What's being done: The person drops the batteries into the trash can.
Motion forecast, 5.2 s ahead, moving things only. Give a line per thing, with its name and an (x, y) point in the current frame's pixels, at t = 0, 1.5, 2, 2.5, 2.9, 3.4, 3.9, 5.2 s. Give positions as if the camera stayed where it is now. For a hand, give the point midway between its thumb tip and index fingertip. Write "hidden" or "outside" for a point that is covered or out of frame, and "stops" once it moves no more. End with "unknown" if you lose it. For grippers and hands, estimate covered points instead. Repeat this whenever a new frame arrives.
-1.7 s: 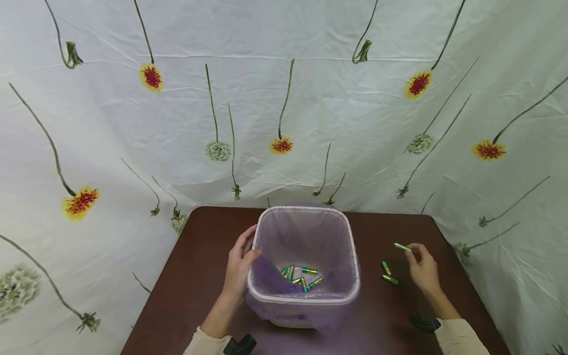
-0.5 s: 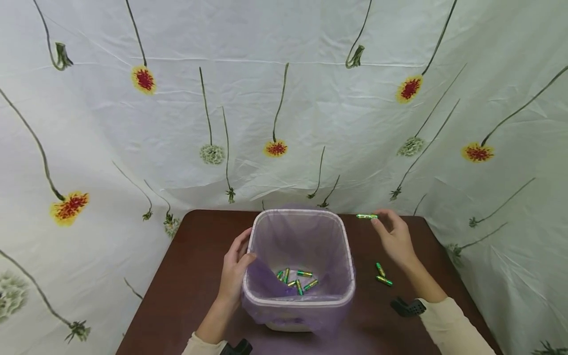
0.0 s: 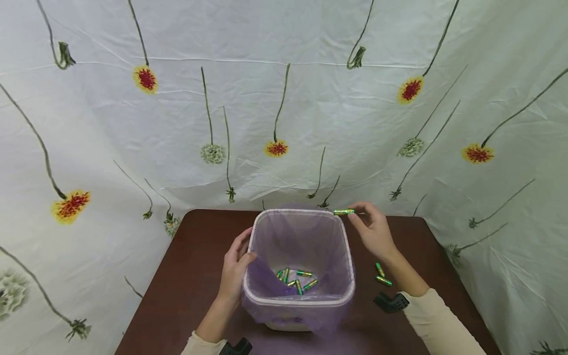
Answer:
green and gold battery: (384, 281) (384, 281) (384, 281) (384, 281) (384, 281) (384, 281) (384, 281) (390, 271)
right hand: (337, 211) (345, 213) (362, 223) (374, 233) (378, 243) (380, 257) (375, 277) (381, 273)

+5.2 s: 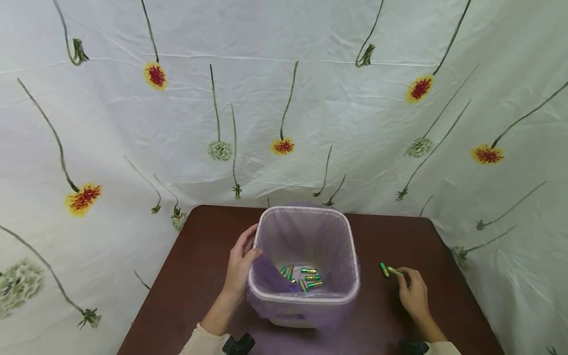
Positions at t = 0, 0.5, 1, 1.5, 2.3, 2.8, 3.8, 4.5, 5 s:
green and gold battery: (395, 271) (389, 260) (392, 245) (385, 227) (338, 214) (319, 217) hidden hidden hidden
right hand: (386, 272) (380, 261) (382, 245) (375, 227) (331, 215) (310, 215) (329, 213) (348, 218) (363, 227)

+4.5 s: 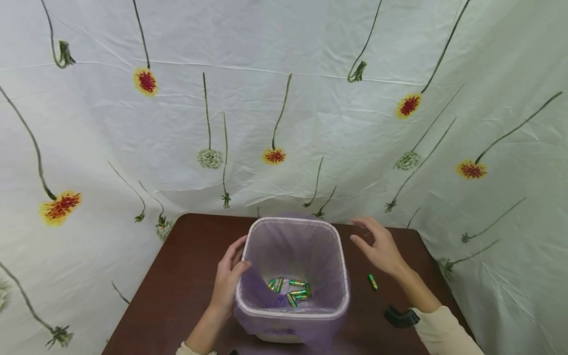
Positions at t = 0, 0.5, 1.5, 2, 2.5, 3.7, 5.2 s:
green and gold battery: (373, 282) (373, 282) (373, 282) (373, 282) (378, 280) (381, 266) (372, 233)
right hand: (339, 229) (353, 237) (364, 262) (366, 278) (365, 279) (367, 264) (356, 234)

